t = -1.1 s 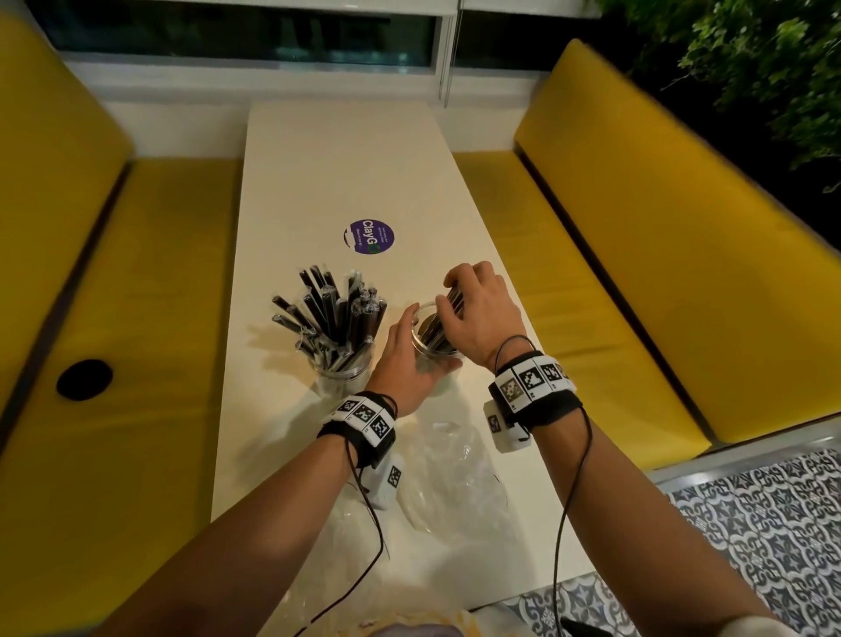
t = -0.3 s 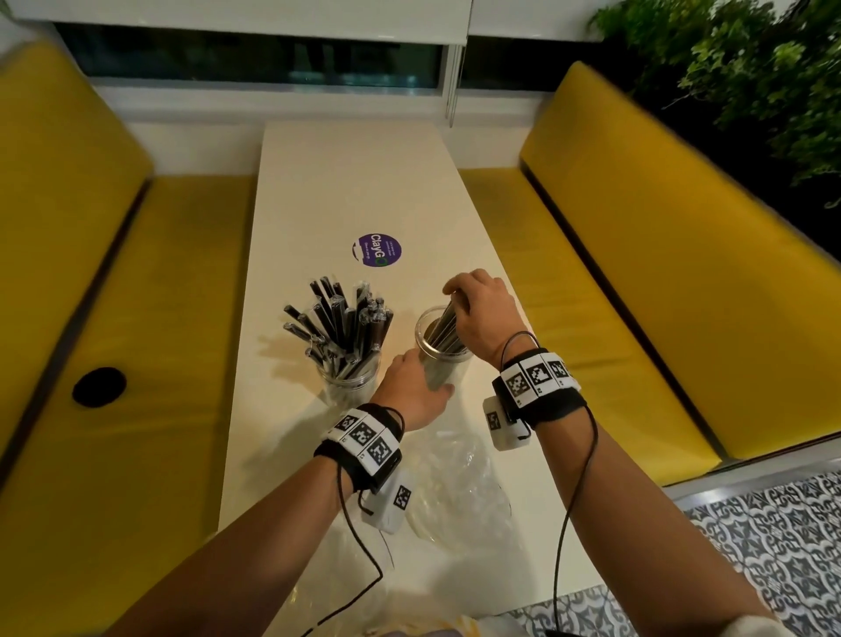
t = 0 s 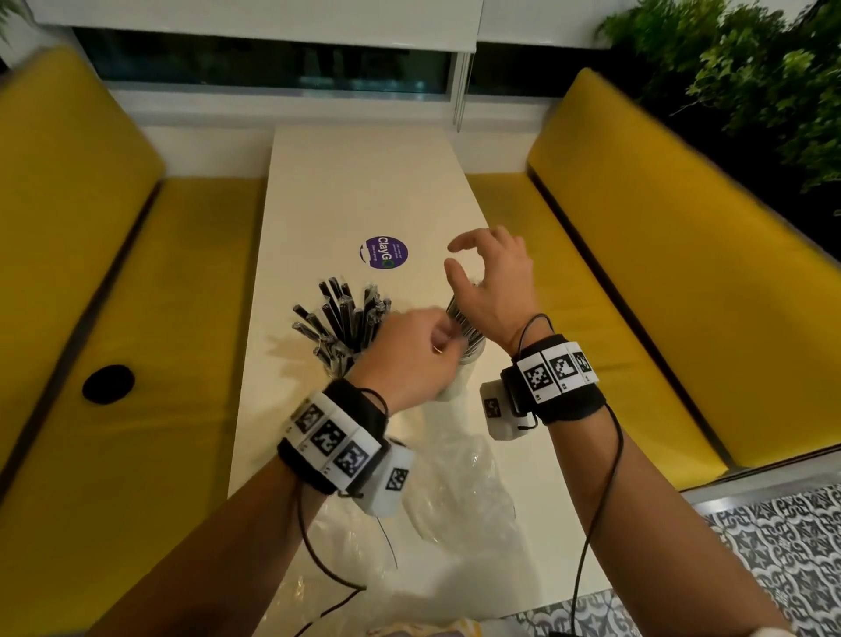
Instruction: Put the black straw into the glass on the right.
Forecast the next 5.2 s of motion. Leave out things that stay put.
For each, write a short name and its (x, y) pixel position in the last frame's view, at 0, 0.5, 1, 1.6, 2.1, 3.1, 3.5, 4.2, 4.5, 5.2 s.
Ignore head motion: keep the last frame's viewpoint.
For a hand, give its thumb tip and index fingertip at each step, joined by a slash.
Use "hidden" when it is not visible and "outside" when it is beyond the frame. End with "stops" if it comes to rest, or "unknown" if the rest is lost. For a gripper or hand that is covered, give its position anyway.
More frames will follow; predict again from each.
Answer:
bunch of thick wrapped black straws: (342, 328) (339, 329) (357, 329) (357, 329) (357, 330) (364, 329) (369, 331) (364, 335) stops
left hand: (460, 337)/(457, 330) (285, 330)/(293, 312) (385, 379)/(364, 347) (389, 376)/(360, 344) (387, 379)/(350, 337) stops
right hand: (448, 260)/(449, 250) (329, 347)/(341, 314) (377, 293)/(376, 289) (373, 303)/(383, 291) (361, 297)/(363, 289) (352, 265)/(354, 259) (373, 272)/(369, 279) (361, 301)/(362, 289) (369, 296)/(373, 291) (354, 304)/(356, 274)

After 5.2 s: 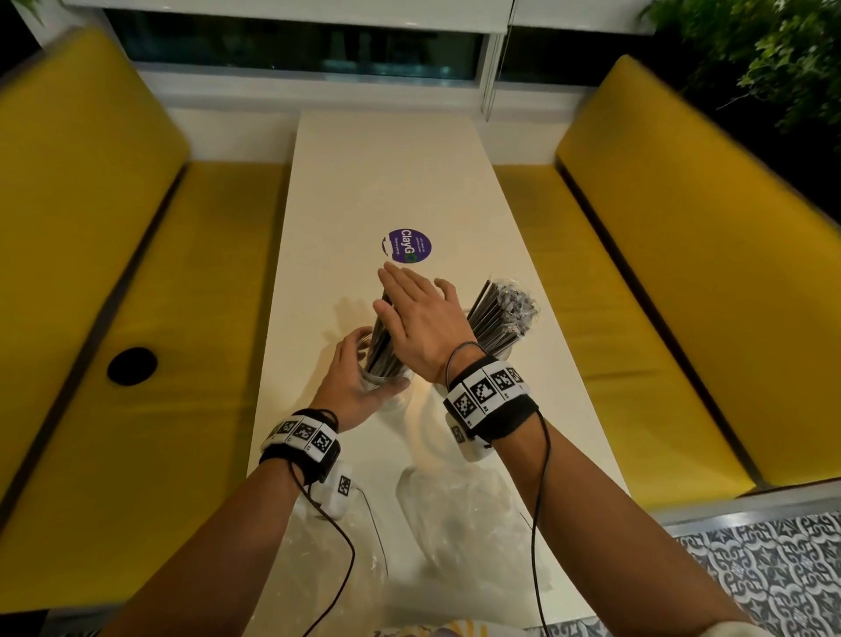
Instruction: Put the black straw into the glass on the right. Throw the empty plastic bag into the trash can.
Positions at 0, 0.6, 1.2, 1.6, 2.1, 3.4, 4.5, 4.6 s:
empty clear plastic bag: (465, 525) (465, 525) (465, 525) (465, 525) (465, 525) (465, 525) (421, 458) (423, 465)
empty clear plastic bag: (328, 561) (328, 561) (328, 561) (328, 561) (328, 561) (328, 561) (393, 496) (407, 494)
left hand: (409, 380)/(372, 330) (407, 380)/(372, 331) (405, 380)/(370, 328) (407, 379)/(370, 329) (407, 379)/(372, 329) (333, 529)/(295, 476) (419, 489)/(396, 421) (431, 501)/(418, 444)
right hand: (379, 303)/(382, 271) (390, 317)/(387, 275) (380, 346)/(388, 292) (393, 317)/(394, 280) (401, 307)/(392, 274) (472, 534)/(449, 449) (423, 456)/(428, 440) (420, 464)/(412, 449)

